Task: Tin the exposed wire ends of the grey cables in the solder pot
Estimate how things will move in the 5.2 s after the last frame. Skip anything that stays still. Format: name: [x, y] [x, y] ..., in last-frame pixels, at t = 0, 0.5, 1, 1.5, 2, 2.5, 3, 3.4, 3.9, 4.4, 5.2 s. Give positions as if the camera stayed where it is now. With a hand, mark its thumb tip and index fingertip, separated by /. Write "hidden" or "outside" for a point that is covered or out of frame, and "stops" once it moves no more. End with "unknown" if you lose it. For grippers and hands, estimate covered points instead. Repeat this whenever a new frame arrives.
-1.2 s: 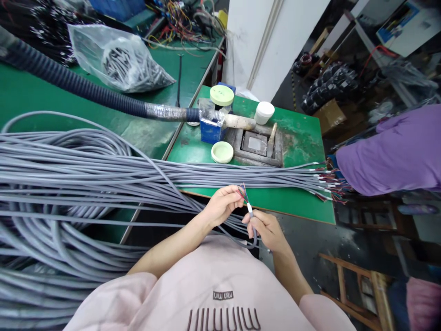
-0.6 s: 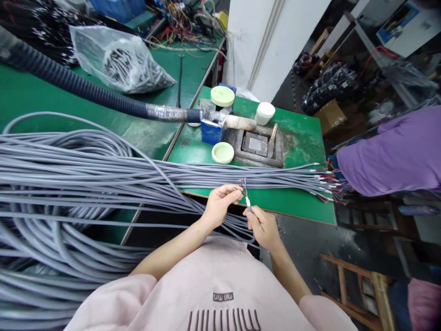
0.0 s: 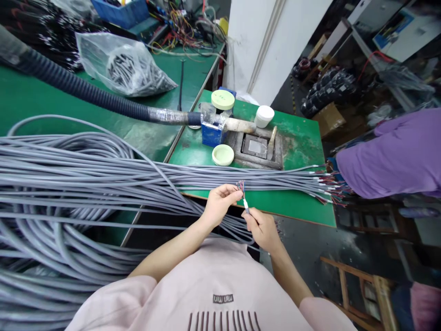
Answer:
grey cable with exposed wire ends: [248, 212] [254, 237] [254, 239] [253, 227] [252, 206] [254, 204] [267, 197] [268, 196] [269, 196] [269, 195] [248, 220]
left hand: [243, 192]/[239, 194] [245, 206]/[246, 205] [242, 196]/[238, 199] [236, 193]/[235, 191] [225, 188]/[229, 186] [225, 188]/[229, 187] [224, 186]/[226, 185] [224, 186]/[226, 185] [224, 186]/[226, 185] [224, 186]/[226, 185] [239, 194]/[241, 186]
right hand: [246, 214]/[244, 222] [248, 202]/[239, 206] [246, 199]/[242, 200] [244, 179]/[244, 183] [228, 148]/[233, 156] [227, 149]/[231, 155] [261, 142]/[267, 149] [262, 143]/[265, 150] [263, 143]/[265, 149] [264, 142]/[267, 149] [239, 185]/[240, 193]

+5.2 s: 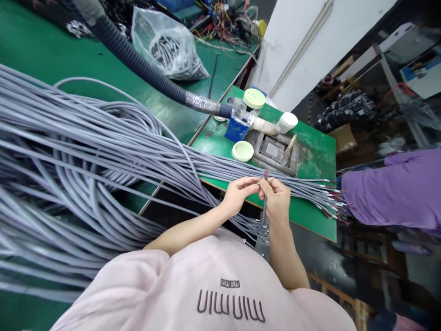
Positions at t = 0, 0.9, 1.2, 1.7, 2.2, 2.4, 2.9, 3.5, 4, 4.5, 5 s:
grey cable with exposed wire ends: [264, 213] [261, 215] [261, 218] [258, 228] [258, 223] [258, 220] [256, 217] [259, 212] [259, 213] [258, 211] [263, 219]
left hand: [260, 188]/[261, 181] [261, 192]/[267, 193] [264, 198]/[263, 202] [265, 211]/[264, 216] [262, 204]/[260, 208] [258, 197]/[258, 201] [254, 182]/[256, 187] [260, 190]/[259, 195] [261, 193]/[261, 197] [261, 188]/[259, 192] [254, 181]/[254, 178]
right hand: [261, 179]/[259, 188] [261, 195]/[264, 182] [265, 193]/[262, 189] [290, 170]/[281, 179] [259, 186]/[257, 193] [266, 187]/[262, 193] [253, 204]/[248, 196] [261, 179]/[259, 180] [258, 176]/[260, 180] [267, 179]/[264, 182] [258, 201]/[257, 212]

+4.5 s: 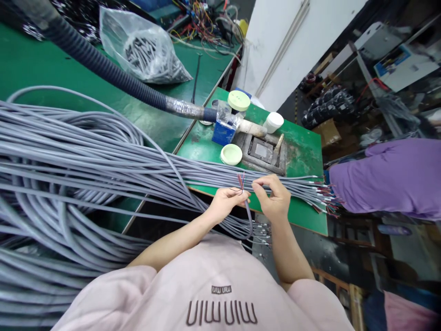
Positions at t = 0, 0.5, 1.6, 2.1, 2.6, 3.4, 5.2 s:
grey cable with exposed wire ends: [249, 218] [255, 225] [253, 219] [295, 211] [265, 191] [255, 187] [262, 166]
left hand: [250, 194]/[249, 198] [243, 187]/[244, 184] [251, 191]/[250, 193] [256, 258]/[267, 257] [243, 200]/[248, 195] stops
right hand: [255, 185]/[253, 187] [249, 206]/[249, 218] [254, 200]/[248, 204] [294, 164]/[289, 156] [261, 130]/[256, 134] [243, 131]/[241, 135] [281, 126]/[278, 133]

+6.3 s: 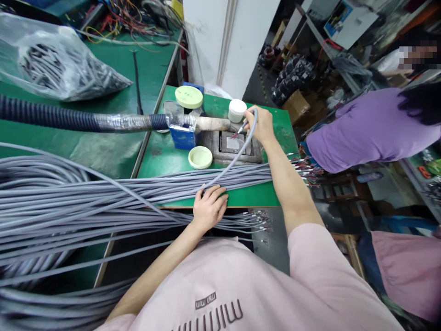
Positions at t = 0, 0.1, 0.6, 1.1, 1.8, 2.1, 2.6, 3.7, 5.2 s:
grey cable with exposed wire ends: [236, 159] [239, 162] [246, 169] [267, 187] [243, 229] [243, 230] [240, 228] [237, 230] [249, 246]
left hand: [226, 201]/[230, 197] [226, 202]/[229, 197] [225, 202]/[229, 197] [219, 207]/[224, 207] [233, 209]/[239, 204] [232, 211]/[237, 206] [229, 208]/[233, 205] [223, 207]/[225, 217] [228, 195]/[230, 188]
right hand: [244, 111]/[243, 118] [249, 112]/[246, 120] [254, 125]/[250, 128] [269, 135]/[260, 134] [247, 238]/[237, 242] [245, 239]/[237, 242] [243, 236]/[234, 239] [241, 238]/[231, 238] [259, 247]/[254, 239]

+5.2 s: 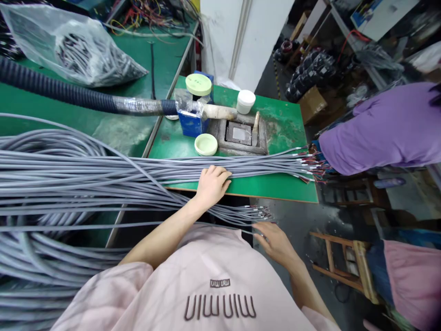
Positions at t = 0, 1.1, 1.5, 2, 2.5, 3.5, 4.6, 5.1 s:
grey cable with exposed wire ends: hidden [236, 209] [237, 220] [238, 220] [234, 218] [240, 216] [244, 193] [244, 192]
left hand: [230, 180]/[232, 174] [228, 189]/[230, 189] [238, 191]/[233, 199] [227, 183]/[227, 179] [226, 178]/[225, 177] [232, 186]/[228, 188] [211, 178]/[215, 176] [211, 178]/[214, 176]
right hand: [256, 233]/[252, 226] [238, 220]/[230, 215] [234, 207]/[227, 211] [234, 199]/[228, 206] [231, 198]/[225, 206] [236, 187]/[233, 186] [208, 137]/[211, 141] [211, 133]/[215, 137]

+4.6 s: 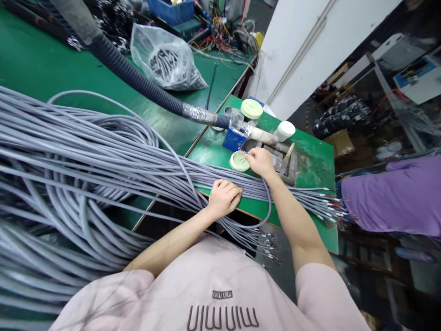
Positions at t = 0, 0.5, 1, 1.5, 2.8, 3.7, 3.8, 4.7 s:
grey cable with exposed wire ends: [265, 219] [267, 218] [274, 215] [274, 215] [263, 232] [264, 234] [265, 234] [258, 239]
left hand: [240, 194]/[243, 193] [240, 194]/[243, 193] [240, 193]/[243, 192] [241, 193]/[243, 192] [253, 199]/[251, 193] [267, 211]/[268, 210] [264, 206]/[264, 199] [272, 220]/[265, 226]
right hand: [246, 155]/[246, 159] [251, 153]/[252, 157] [278, 155]/[278, 157] [275, 156]/[277, 159] [265, 192]/[266, 200] [270, 204]/[268, 196] [273, 203]/[270, 193] [265, 200]/[266, 204]

